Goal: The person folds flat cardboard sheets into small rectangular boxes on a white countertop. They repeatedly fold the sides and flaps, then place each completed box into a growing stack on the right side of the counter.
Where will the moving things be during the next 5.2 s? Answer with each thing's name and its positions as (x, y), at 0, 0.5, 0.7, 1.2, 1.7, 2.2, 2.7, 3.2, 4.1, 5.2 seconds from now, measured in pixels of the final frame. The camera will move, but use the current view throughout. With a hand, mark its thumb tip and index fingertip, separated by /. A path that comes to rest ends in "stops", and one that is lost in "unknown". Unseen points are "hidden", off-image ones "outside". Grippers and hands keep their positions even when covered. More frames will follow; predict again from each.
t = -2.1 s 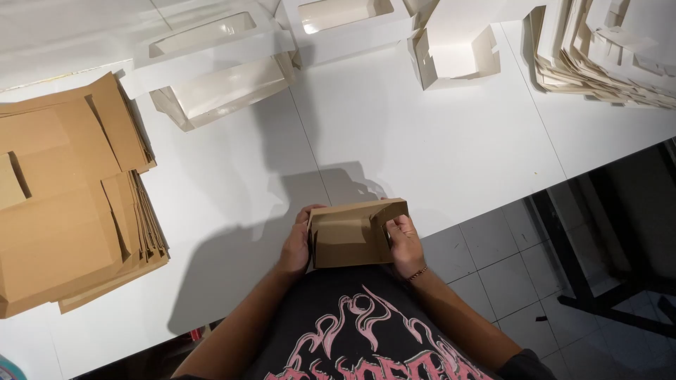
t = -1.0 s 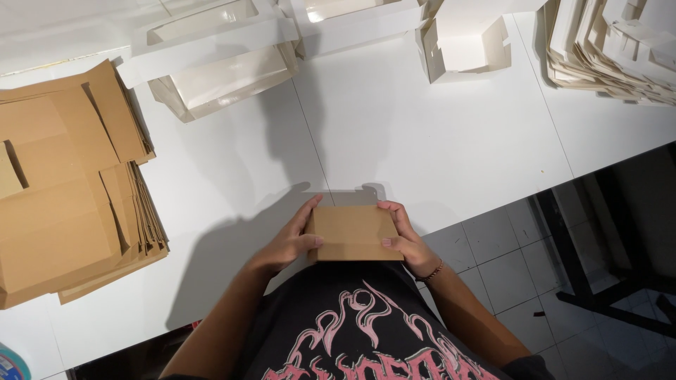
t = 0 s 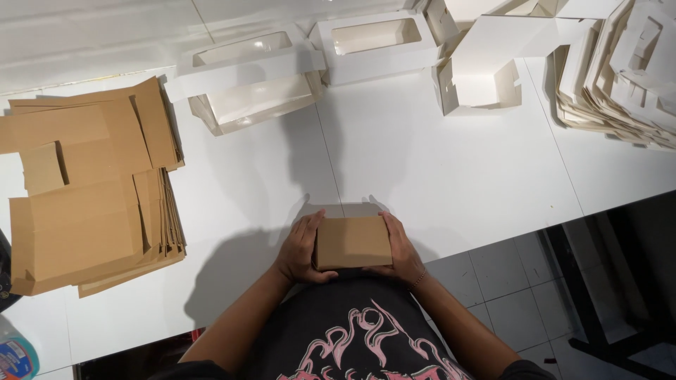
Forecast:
folded brown cardboard box: (353, 243) (361, 238) (360, 245) (337, 267) (253, 234) (379, 18) (363, 17) (365, 27) stops
flat brown cardboard sheet: (80, 190) (80, 190) (80, 190) (80, 190) (80, 190) (80, 190) (80, 190) (87, 185) (25, 205) (351, 202)
left hand: (340, 276)/(324, 208) (309, 256)/(333, 210) (317, 247)/(326, 202) (317, 280)/(314, 246) (250, 277)/(229, 232) (282, 148)/(231, 84) unknown
right hand: (361, 269)/(384, 212) (397, 248)/(391, 207) (403, 252)/(394, 215) (395, 266)/(376, 219) (333, 225)/(329, 200) (412, 14)/(416, 24) (410, 3)/(433, 19) (338, 251)/(360, 225) (289, 258)/(302, 230) (352, 226)/(359, 207)

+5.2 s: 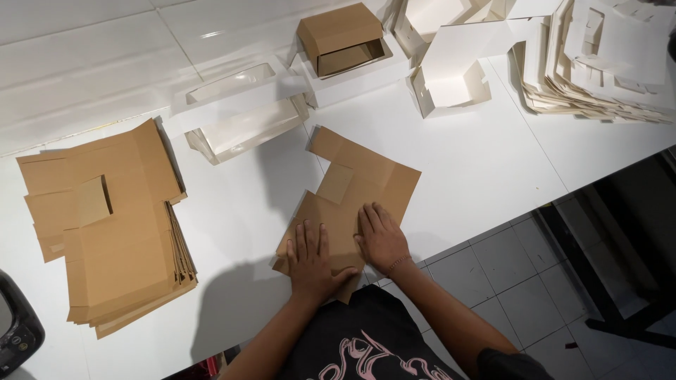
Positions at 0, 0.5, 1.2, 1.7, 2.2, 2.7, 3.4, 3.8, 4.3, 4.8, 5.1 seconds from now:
flat brown cardboard sheet: (349, 211) (343, 210) (349, 215) (380, 220) (366, 214) (368, 199) (368, 200) (370, 197) (361, 202) (372, 222) (374, 220)
left hand: (359, 271)/(322, 228) (355, 278)/(323, 229) (342, 281)/(323, 226) (302, 255)/(294, 233) (331, 268)/(335, 245) (338, 242)/(327, 238) (349, 229)/(343, 204) (351, 236)/(342, 207) (362, 261)/(360, 257) (372, 259)/(375, 221) (377, 253)/(373, 219)
right hand: (353, 233)/(357, 214) (297, 204)/(296, 169) (384, 178)/(395, 166) (358, 274)/(360, 272) (342, 269)/(338, 261) (374, 253)/(382, 252) (335, 279)/(345, 233) (387, 291)/(399, 244) (398, 239)/(440, 245) (430, 235)/(429, 220) (446, 205)/(421, 214)

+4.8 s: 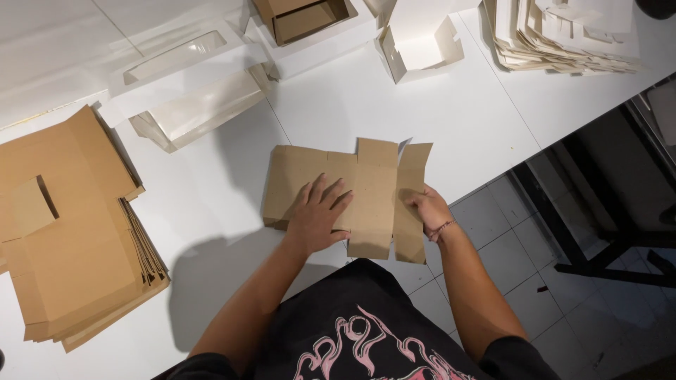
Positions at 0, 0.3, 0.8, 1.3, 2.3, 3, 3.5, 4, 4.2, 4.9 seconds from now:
flat brown cardboard sheet: (349, 197) (350, 196) (344, 193) (309, 202) (309, 200) (313, 215) (302, 205) (297, 206) (295, 206) (257, 221)
left hand: (351, 236)/(352, 196) (356, 230)/(350, 195) (358, 217)/(350, 187) (267, 196)/(267, 178) (331, 216)/(316, 178) (335, 201)/(317, 182) (276, 203)/(243, 189) (325, 225)/(297, 188) (312, 225)/(287, 184) (317, 245)/(289, 190)
right hand: (409, 206)/(407, 190) (423, 174)/(399, 185) (392, 174)/(374, 177) (317, 224)/(324, 187) (321, 243)/(336, 200) (364, 213)/(344, 194) (355, 199)/(354, 189) (358, 196)/(352, 181) (348, 197)/(343, 179) (283, 210)/(288, 175)

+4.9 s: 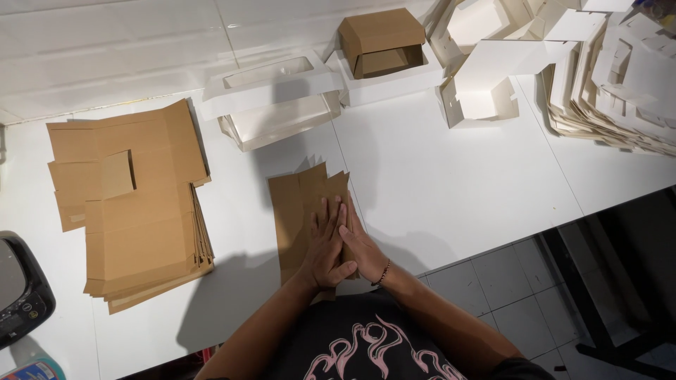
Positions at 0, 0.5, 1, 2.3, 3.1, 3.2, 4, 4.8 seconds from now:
flat brown cardboard sheet: (312, 227) (311, 237) (309, 240) (301, 247) (437, 193) (408, 192) (393, 191) (391, 195)
left hand: (360, 261)/(343, 204) (353, 250)/(346, 203) (354, 266)/(345, 204) (316, 242)/(294, 195) (376, 257)/(360, 232) (369, 258)/(374, 247) (364, 251)/(357, 236) (361, 258)/(355, 249)
right hand: (341, 221)/(347, 191) (348, 227)/(361, 203) (336, 253)/(352, 209) (314, 243)/(334, 229) (438, 264)/(435, 255) (400, 258)/(395, 256) (382, 257)/(399, 249) (406, 270)/(425, 246)

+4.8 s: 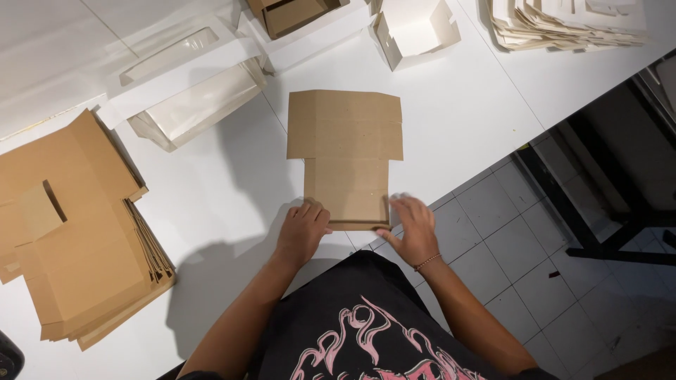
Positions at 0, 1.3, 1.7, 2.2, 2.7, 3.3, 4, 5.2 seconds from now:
flat brown cardboard sheet: (345, 158) (348, 200) (344, 206) (341, 208) (344, 204) (342, 205) (335, 198) (316, 189)
left hand: (330, 229)/(322, 222) (308, 266)/(313, 247) (301, 253)/(299, 251) (290, 252)/(296, 245) (297, 256)/(287, 257) (333, 253)/(331, 232) (334, 231)/(336, 206) (352, 216)/(346, 207)
right hand: (375, 230)/(390, 202) (313, 274)/(317, 254) (301, 241)/(307, 237) (313, 266)/(314, 249) (368, 241)/(369, 240) (344, 238)/(347, 243) (357, 227)/(378, 199) (396, 225)/(386, 202)

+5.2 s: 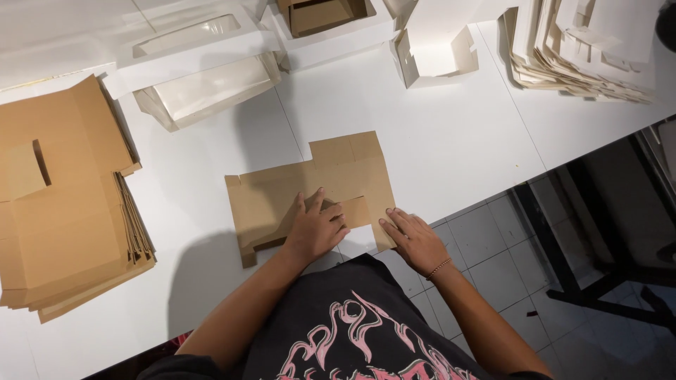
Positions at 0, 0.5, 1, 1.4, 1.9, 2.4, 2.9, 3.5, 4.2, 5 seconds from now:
flat brown cardboard sheet: (314, 197) (310, 198) (305, 179) (304, 187) (312, 198) (314, 212) (287, 195) (283, 184) (287, 184) (290, 186)
left hand: (345, 230)/(341, 220) (343, 232)/(354, 212) (322, 226)/(312, 193) (347, 255)/(303, 201) (330, 279)/(314, 207) (323, 295)/(324, 226) (311, 268)/(305, 205) (325, 237)/(301, 189) (325, 240)/(312, 194) (322, 228)/(303, 176)
right hand: (387, 246)/(381, 222) (378, 210)/(368, 189) (350, 241)/(357, 213) (362, 221)/(390, 188) (355, 240)/(384, 223) (358, 261)/(367, 228) (314, 268)/(326, 232) (358, 209)/(360, 198) (337, 200)/(354, 180) (321, 179)/(334, 163)

